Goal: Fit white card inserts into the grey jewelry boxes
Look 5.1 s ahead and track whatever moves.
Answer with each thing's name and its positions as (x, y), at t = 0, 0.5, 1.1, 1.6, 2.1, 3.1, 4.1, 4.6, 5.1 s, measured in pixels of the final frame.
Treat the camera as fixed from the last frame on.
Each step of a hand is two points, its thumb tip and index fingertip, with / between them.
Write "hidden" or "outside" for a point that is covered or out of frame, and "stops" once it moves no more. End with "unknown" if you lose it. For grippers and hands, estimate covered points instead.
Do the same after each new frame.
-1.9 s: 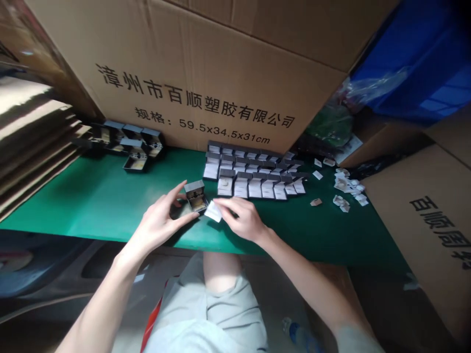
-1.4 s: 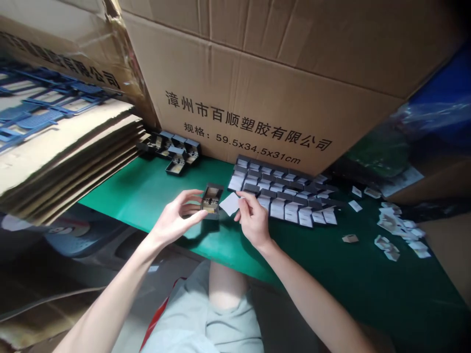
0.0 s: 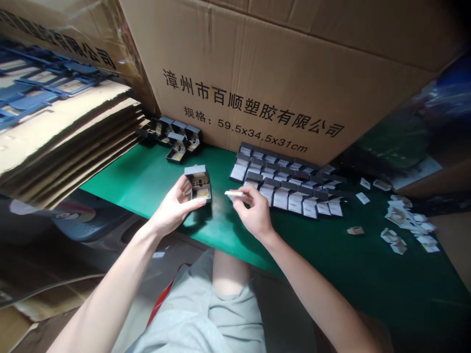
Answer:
grey hinged jewelry box: (199, 183) (211, 191) (218, 201) (219, 200) (219, 202) (200, 195) (195, 194) (202, 199) (211, 205)
flat white card insert: (235, 194) (224, 196) (217, 206) (216, 204) (216, 207) (200, 195) (194, 194) (200, 202) (209, 204)
left hand: (208, 198)/(202, 172) (217, 206)/(209, 175) (219, 214)/(220, 180) (214, 208)/(219, 182) (212, 210)/(221, 184) (203, 199)/(204, 178) (201, 200)/(199, 181) (203, 204)/(209, 184) (209, 208)/(217, 190)
right hand: (234, 199)/(236, 197) (227, 197)/(227, 200) (222, 208)/(215, 206) (221, 209)/(215, 206) (221, 211)/(216, 208) (230, 207)/(222, 206) (228, 210)/(219, 209) (214, 230)/(203, 212) (209, 224)/(206, 202)

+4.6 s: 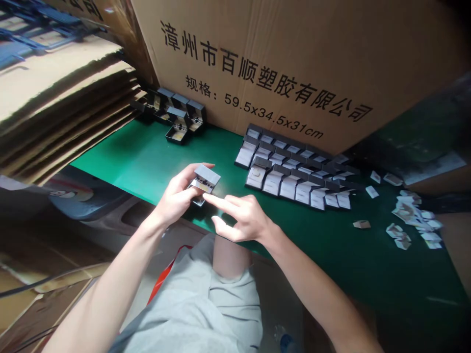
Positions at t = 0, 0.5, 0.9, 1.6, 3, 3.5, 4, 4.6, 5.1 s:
grey hinged jewelry box: (204, 183) (213, 190) (217, 188) (214, 183) (213, 183) (212, 184) (213, 183) (214, 183) (217, 187)
flat white card insert: (201, 186) (211, 189) (213, 187) hidden hidden hidden hidden hidden hidden
left hand: (204, 189)/(212, 167) (211, 193)/(220, 175) (208, 194)/(221, 172) (206, 188)/(214, 168) (205, 188)/(214, 169) (205, 188)/(212, 168) (204, 188)/(212, 168) (205, 189)/(215, 168) (206, 190)/(218, 171)
right hand: (216, 216)/(204, 196) (210, 210)/(208, 187) (207, 209)/(215, 185) (205, 206)/(215, 180) (207, 206)/(214, 181) stops

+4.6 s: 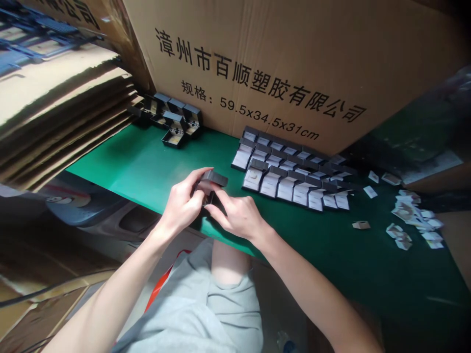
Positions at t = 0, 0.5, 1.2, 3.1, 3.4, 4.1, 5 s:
grey hinged jewelry box: (211, 186) (214, 190) (207, 186) (202, 182) (201, 183) (192, 183) (205, 194)
left hand: (201, 192)/(212, 171) (203, 194)/(215, 174) (196, 189)/(206, 167) (196, 184)/(196, 162) (202, 181)/(198, 164) (203, 176)/(196, 171) (209, 189)/(210, 184)
right hand: (206, 208)/(210, 184) (205, 211)/(209, 184) (208, 214)/(205, 196) unknown

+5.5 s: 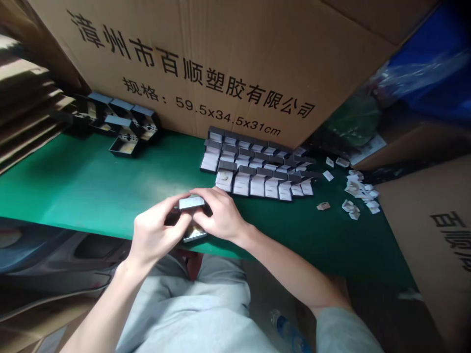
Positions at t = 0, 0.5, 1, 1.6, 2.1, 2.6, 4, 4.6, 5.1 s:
grey hinged jewelry box: (193, 217) (193, 223) (195, 224) (194, 206) (196, 203) (197, 205) stops
flat white card insert: hidden (195, 216) (196, 220) (196, 207) (197, 203) hidden hidden hidden hidden
left hand: (185, 211)/(189, 196) (190, 213)/(194, 198) (191, 211)/(195, 195) (195, 221)/(195, 194) (194, 214)/(189, 189) (194, 220)/(192, 194) (192, 217)/(193, 194) stops
right hand: (197, 208)/(188, 194) (199, 213)/(186, 191) (201, 213)/(189, 189) (203, 201)/(202, 192) (206, 197)/(198, 189) (208, 200)/(198, 191) (201, 211)/(187, 196) (201, 211)/(191, 190) (205, 205)/(195, 192)

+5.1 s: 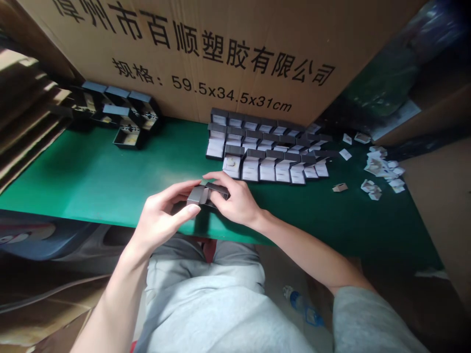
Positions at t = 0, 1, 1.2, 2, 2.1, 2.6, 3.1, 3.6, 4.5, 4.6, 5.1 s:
grey hinged jewelry box: (205, 195) (209, 198) (208, 195) (191, 178) (192, 177) (193, 178) (191, 177) (177, 168) stops
flat white card insert: hidden hidden hidden (190, 176) (192, 175) (193, 175) (191, 173) (177, 165) stops
white padded insert with flaps: (371, 189) (371, 189) (371, 189) (373, 190) (371, 189) (362, 195) (331, 205) (210, 197) (205, 198) (203, 194) (212, 186)
left hand: (201, 203)/(199, 184) (212, 222)/(204, 187) (213, 217)/(205, 182) (199, 200)/(177, 179) (198, 199)/(178, 178) (197, 198)/(180, 176) (194, 197)/(177, 174) (185, 188)/(163, 170) stops
right hand: (213, 192)/(202, 179) (217, 187)/(205, 180) (217, 185)/(203, 177) (367, 193)/(368, 183) (368, 198)/(375, 187) (354, 194)/(361, 186) (324, 207)/(328, 196) (211, 193)/(207, 189) (211, 201)/(210, 200) (209, 200)/(208, 198) (212, 191)/(215, 192)

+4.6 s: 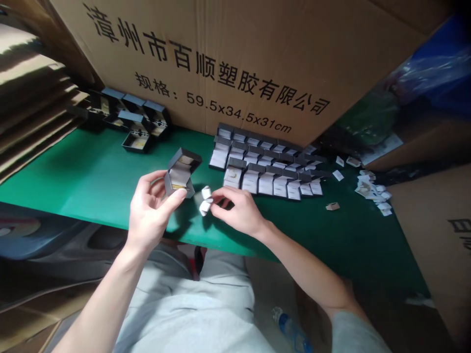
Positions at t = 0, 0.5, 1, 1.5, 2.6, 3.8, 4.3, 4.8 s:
grey hinged jewelry box: (182, 174) (185, 174) (191, 180) (193, 181) (193, 182) (196, 181) stops
flat white card insert: (181, 172) (185, 171) (191, 177) (193, 178) (194, 180) (196, 178) hidden hidden
white padded insert with flaps: (207, 201) (216, 194) (215, 192) (219, 190) (232, 177) (212, 193) stops
left hand: (186, 189)/(168, 173) (187, 192)/(168, 173) (190, 198)/(175, 175) (192, 201)/(179, 176) (193, 201)/(181, 178) (198, 202)/(181, 178) (200, 206)/(182, 179) (202, 208)/(184, 182)
right hand: (211, 207)/(209, 205) (214, 198)/(217, 200) (217, 194)/(215, 192) (221, 192)/(219, 193) (228, 181)/(226, 178) (212, 203)/(208, 188) (206, 207)/(206, 193) (205, 205)/(207, 193)

